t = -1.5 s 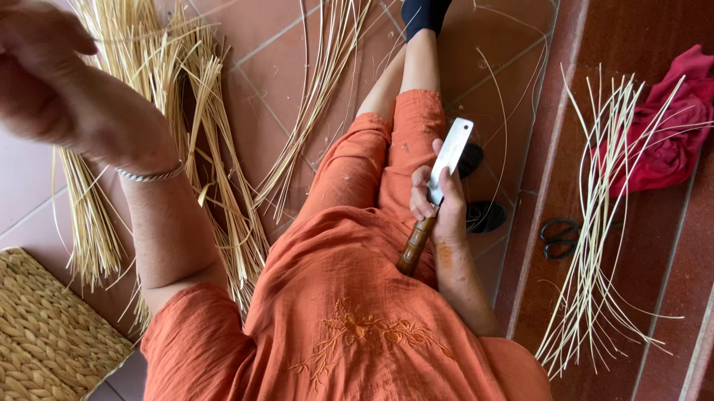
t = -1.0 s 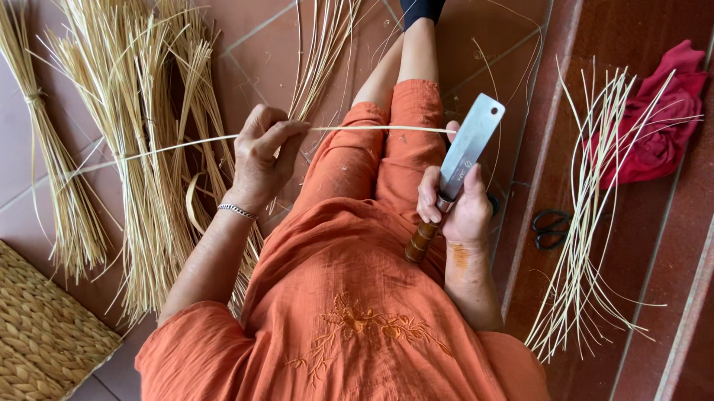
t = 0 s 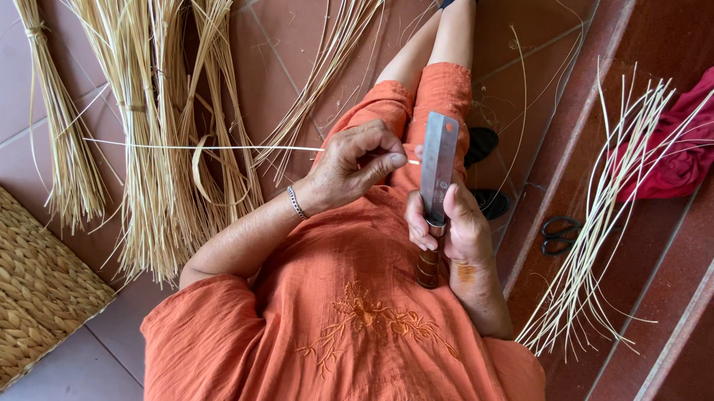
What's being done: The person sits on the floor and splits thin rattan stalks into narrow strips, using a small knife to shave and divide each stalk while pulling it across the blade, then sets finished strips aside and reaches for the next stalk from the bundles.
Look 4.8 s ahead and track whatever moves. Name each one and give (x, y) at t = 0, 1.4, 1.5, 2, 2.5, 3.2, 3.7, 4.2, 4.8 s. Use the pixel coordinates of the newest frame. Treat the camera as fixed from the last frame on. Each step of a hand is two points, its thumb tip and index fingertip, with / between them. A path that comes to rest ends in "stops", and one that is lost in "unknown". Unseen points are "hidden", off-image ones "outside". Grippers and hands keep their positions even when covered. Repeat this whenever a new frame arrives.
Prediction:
small knife with wooden handle: (434, 200) (423, 229) (423, 230) (420, 222) (430, 219) (416, 219) (419, 215) (421, 269) (486, 267)
thin pale rattan strip: (257, 147) (236, 151) (231, 151) (231, 151) (237, 162) (254, 167) (248, 159) (296, 196) (307, 209)
left hand: (401, 160)/(395, 157) (395, 192)/(384, 187) (394, 193)/(384, 189) (393, 192)/(385, 186) (393, 188)/(382, 183) (397, 198)/(391, 191) (385, 190)/(381, 186) (364, 242)/(370, 250) (363, 330)/(365, 323)
right hand: (460, 185)/(418, 149) (448, 222)/(407, 189) (448, 223)/(406, 188) (446, 214)/(406, 185) (457, 214)/(411, 181) (445, 213)/(407, 185) (447, 206)/(398, 186) (452, 276)/(413, 262) outside

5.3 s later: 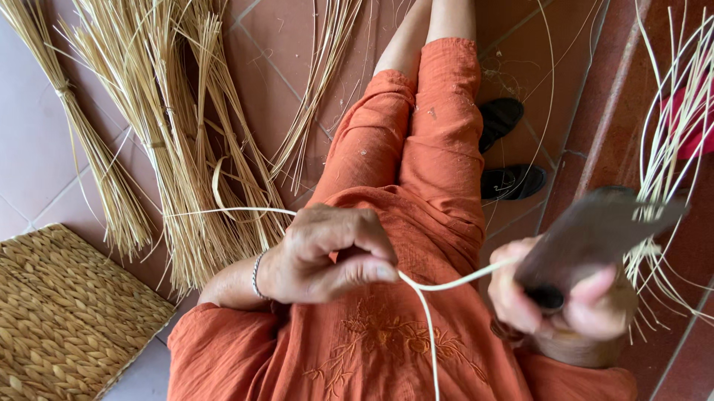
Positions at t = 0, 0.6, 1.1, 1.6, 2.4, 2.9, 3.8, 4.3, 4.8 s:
small knife with wooden handle: (571, 258) (600, 147) (434, 221) (491, 179) (526, 135) (539, 127) (444, 116) (471, 95) (490, 93)
thin pale rattan strip: (385, 270) (392, 197) (409, 204) (412, 163) (401, 135) (389, 116) (407, 90) (396, 84) (387, 87)
left hand: (386, 275)/(383, 271) (388, 205)/(391, 200) (401, 205)/(400, 197) (406, 168)/(406, 168) (392, 139)/(392, 138) (386, 117)/(387, 118) (404, 88)/(405, 87) (396, 81)/(396, 80) (388, 84)/(388, 87)
right hand: (614, 276)/(539, 324) (658, 130)/(585, 112) (458, 229)/(420, 206) (526, 165)/(467, 153) (562, 106)/(508, 107) (572, 114)/(513, 84) (460, 76)/(415, 82) (487, 30)/(447, 58) (506, 17)/(459, 37)

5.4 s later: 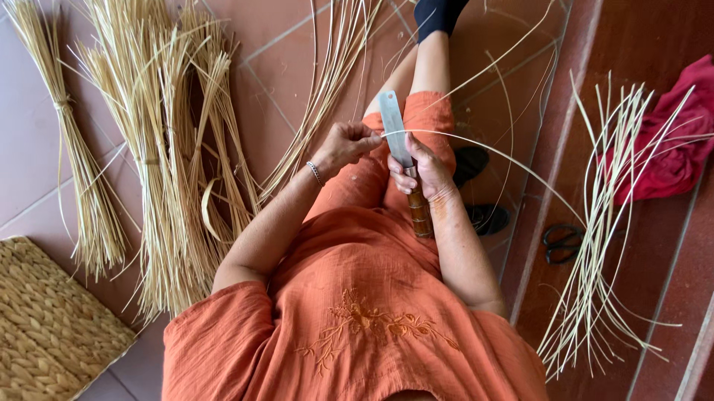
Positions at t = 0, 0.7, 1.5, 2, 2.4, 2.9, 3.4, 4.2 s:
small knife with wooden handle: (404, 159) (391, 173) (340, 323) (442, 275) (494, 203) (428, 206) (394, 192) (363, 209)
thin pale rattan strip: (413, 130) (407, 146) (367, 326) (404, 265) (387, 196) (451, 187) (476, 162) (423, 103)
left hand: (389, 133)/(386, 138) (369, 153)/(370, 155) (331, 289)/(328, 280) (325, 206)/(325, 208) (359, 192)/(349, 189) (362, 184)/(358, 182) (369, 181)/(366, 131) (409, 120)/(402, 121)
right hand: (410, 125)/(383, 138) (404, 151)/(371, 153) (420, 323)/(363, 300) (462, 282)/(417, 265) (525, 202)/(464, 181) (454, 207)/(407, 178) (400, 171)/(378, 179) (352, 183)/(345, 204)

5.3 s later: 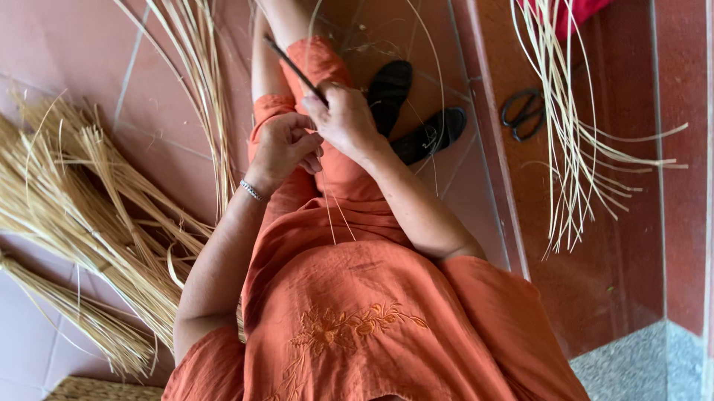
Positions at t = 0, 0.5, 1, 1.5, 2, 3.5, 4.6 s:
small knife with wooden handle: (303, 78) (416, 131) (528, 160) (599, 179) (466, 137) (503, 121) (507, 198)
thin pale rattan strip: (332, 206) (444, 211) (545, 215) (637, 220) hidden hidden hidden
thin curved rattan strip: (440, 78) (440, 78) (440, 78) (440, 78) (440, 78) (465, 74) (428, 82)
left hand: (318, 135)/(317, 128) (331, 135)/(332, 120) (329, 143)/(333, 132) (336, 144)/(340, 133) (320, 133)/(324, 127) (284, 135)/(288, 129) (367, 2)/(381, 24)
right hand: (302, 89)/(316, 102) (368, 65)/(373, 81) unknown

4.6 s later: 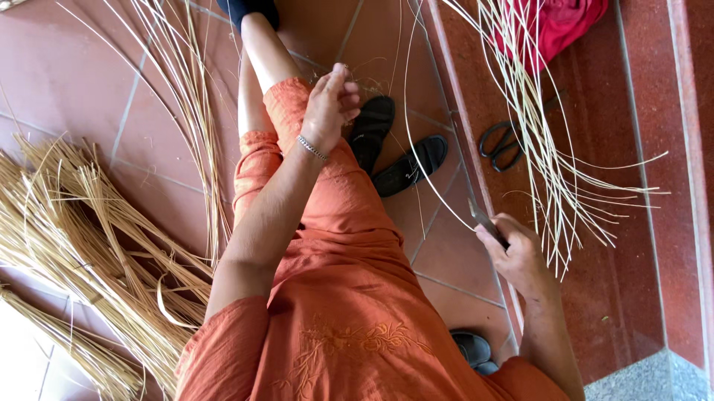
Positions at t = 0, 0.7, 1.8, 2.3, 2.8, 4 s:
small knife with wooden handle: (491, 226) (543, 239) (543, 148) outside outside (351, 77)
thin curved rattan strip: (406, 117) (427, 115) (493, 45) outside outside hidden
left hand: (343, 48)/(360, 65) outside (328, 50)/(339, 56) (317, 25)/(331, 27) (312, 18)/(327, 18) (178, 170)/(174, 170)
right hand: (478, 229)/(482, 228) (531, 226)/(531, 233) (544, 127)/(538, 124) outside outside (339, 68)/(340, 58)

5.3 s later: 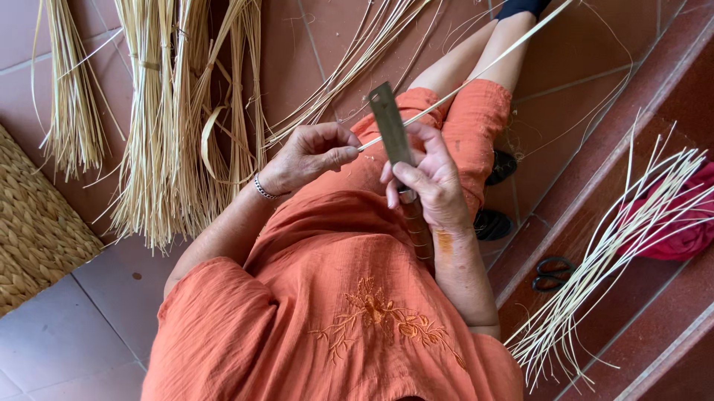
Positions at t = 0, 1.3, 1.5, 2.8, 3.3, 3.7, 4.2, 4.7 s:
small knife with wooden handle: (399, 156) (414, 183) (422, 169) (510, 165) (553, 175) (558, 174) (603, 183) (550, 173)
long rattan stalk: (463, 86) (527, 136) (529, 138) (542, 148) (584, 149) (588, 153) (556, 154) (530, 158)
left hand: (351, 154)/(356, 153) (374, 162)/(376, 162) (378, 168)/(380, 167) (295, 171)/(299, 171) (266, 163)/(270, 163) (258, 161)/(263, 162) (233, 155)/(237, 157) (322, 151)/(326, 114)
right hand: (399, 166)/(406, 125) (414, 191)/(415, 158) (423, 188)/(424, 164) (507, 176)/(518, 160) (551, 175)/(565, 160) (559, 176)/(572, 164) (602, 181)/(621, 167) (548, 176)/(562, 161)

